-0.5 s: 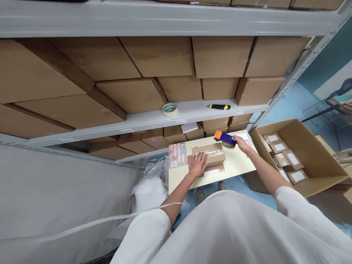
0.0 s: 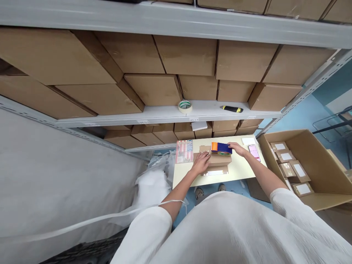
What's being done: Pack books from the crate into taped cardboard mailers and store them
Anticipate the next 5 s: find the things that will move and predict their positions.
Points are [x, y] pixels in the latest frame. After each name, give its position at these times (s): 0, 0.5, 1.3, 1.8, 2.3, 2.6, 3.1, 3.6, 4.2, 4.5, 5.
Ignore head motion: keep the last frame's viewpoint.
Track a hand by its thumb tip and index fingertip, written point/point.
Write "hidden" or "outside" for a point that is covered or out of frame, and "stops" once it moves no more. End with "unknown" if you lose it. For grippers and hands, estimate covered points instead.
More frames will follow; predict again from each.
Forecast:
orange and blue tape dispenser: [222, 148] [225, 148] [219, 150] [218, 149] [216, 150] [217, 150] [217, 150] [216, 151] [240, 150] [248, 149] [244, 150]
left hand: [209, 162]/[212, 157] [213, 146]/[211, 145] [208, 149]/[203, 145] [196, 151]/[190, 149] [195, 154]/[190, 153] [200, 154]/[197, 153] [199, 156]/[198, 152] [207, 162]/[206, 146] unknown
right hand: [229, 147]/[227, 148] [232, 148]/[232, 148] [223, 158]/[221, 148] [227, 156]/[224, 151] [225, 156]/[223, 150] [224, 156]/[222, 150] [224, 156]/[222, 149] [224, 155]/[221, 150] [248, 155]/[245, 150] [256, 153]/[253, 149] [253, 154]/[248, 150]

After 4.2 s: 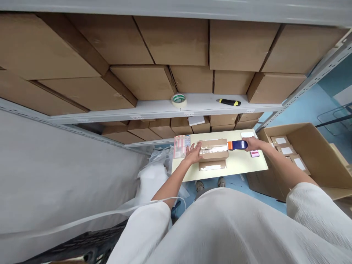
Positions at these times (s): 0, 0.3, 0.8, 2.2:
orange and blue tape dispenser: [238, 145] [245, 144] [242, 145] [236, 142]
right hand: [245, 150]/[243, 146] [254, 148]/[251, 144] [250, 149]/[246, 145] [238, 146]/[239, 145]

